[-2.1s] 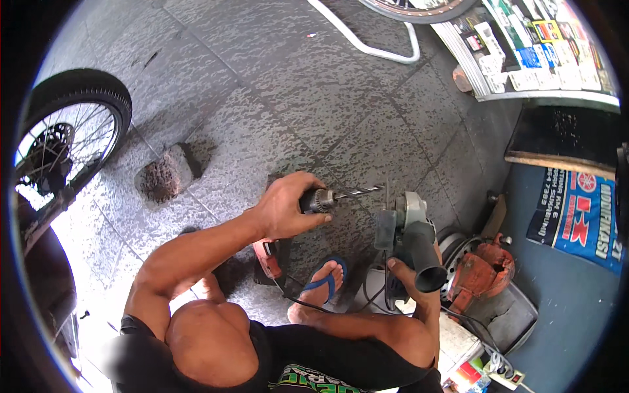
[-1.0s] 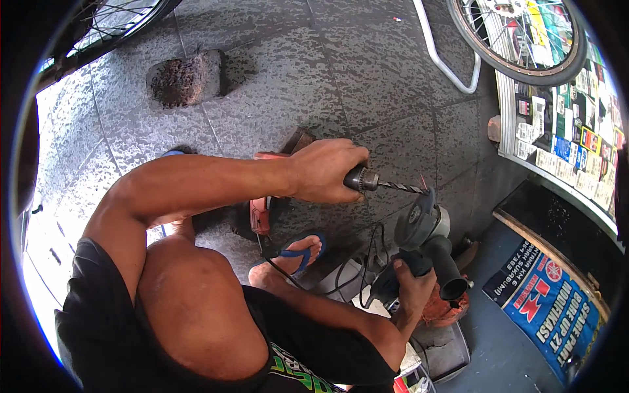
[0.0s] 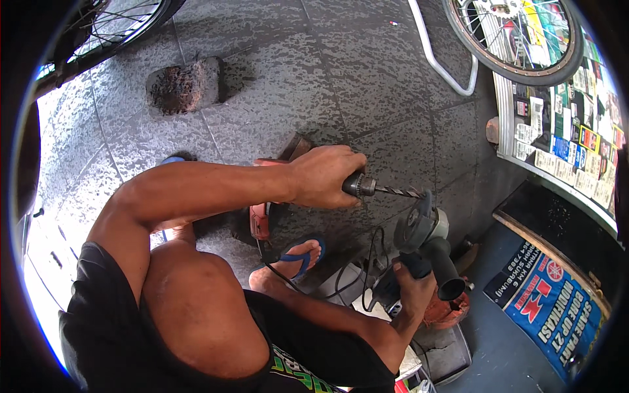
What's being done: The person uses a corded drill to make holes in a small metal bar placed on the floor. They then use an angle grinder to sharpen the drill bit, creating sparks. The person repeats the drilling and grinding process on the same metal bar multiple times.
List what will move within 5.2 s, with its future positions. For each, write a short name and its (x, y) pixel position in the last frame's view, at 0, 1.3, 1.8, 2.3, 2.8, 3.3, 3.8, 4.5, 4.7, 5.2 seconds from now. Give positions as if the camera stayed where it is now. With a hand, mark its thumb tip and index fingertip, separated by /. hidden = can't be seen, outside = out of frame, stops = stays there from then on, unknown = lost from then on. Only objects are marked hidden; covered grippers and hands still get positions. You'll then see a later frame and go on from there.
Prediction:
red corded drill with twist bit: (345, 185) (340, 176) (343, 177) (345, 177) (346, 181) (347, 182) (345, 184) (346, 184) (345, 185) (310, 180)
left hand: (353, 202)/(357, 172) (349, 188)/(363, 163) (353, 193)/(362, 166) (354, 193)/(365, 166) (356, 195)/(366, 169) (357, 195)/(366, 171) (356, 196)/(364, 172) (356, 199)/(366, 172) (354, 197)/(363, 175) (321, 199)/(340, 168)
right hand: (395, 264)/(407, 254) (393, 268)/(414, 252) (393, 260)/(415, 244) (392, 254)/(409, 242) stops

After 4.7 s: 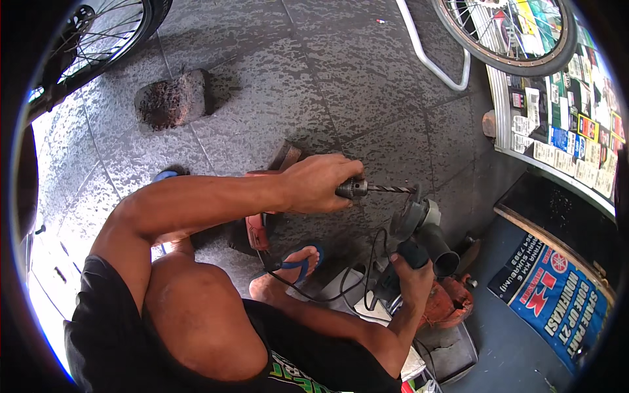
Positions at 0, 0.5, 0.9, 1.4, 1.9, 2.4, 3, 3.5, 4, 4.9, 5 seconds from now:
red corded drill with twist bit: (337, 191) (300, 188) (294, 188) (298, 187) (313, 194) (325, 199) (332, 203) stops
angle grinder with black side handle: (414, 245) (414, 243) (398, 246) (395, 248) (401, 265) (412, 264) stops
left hand: (347, 202)/(355, 179) (313, 207)/(329, 174) (302, 204)/(318, 171) (308, 205)/(324, 175) (324, 210)/(342, 180) (335, 212)/(351, 183) (340, 214)/(357, 187) (341, 216)/(357, 190) stops
right hand: (396, 254)/(406, 247) (392, 256)/(408, 246) (380, 251)/(405, 239) (373, 261)/(404, 242) (376, 277)/(400, 258) (380, 282)/(398, 271) stops

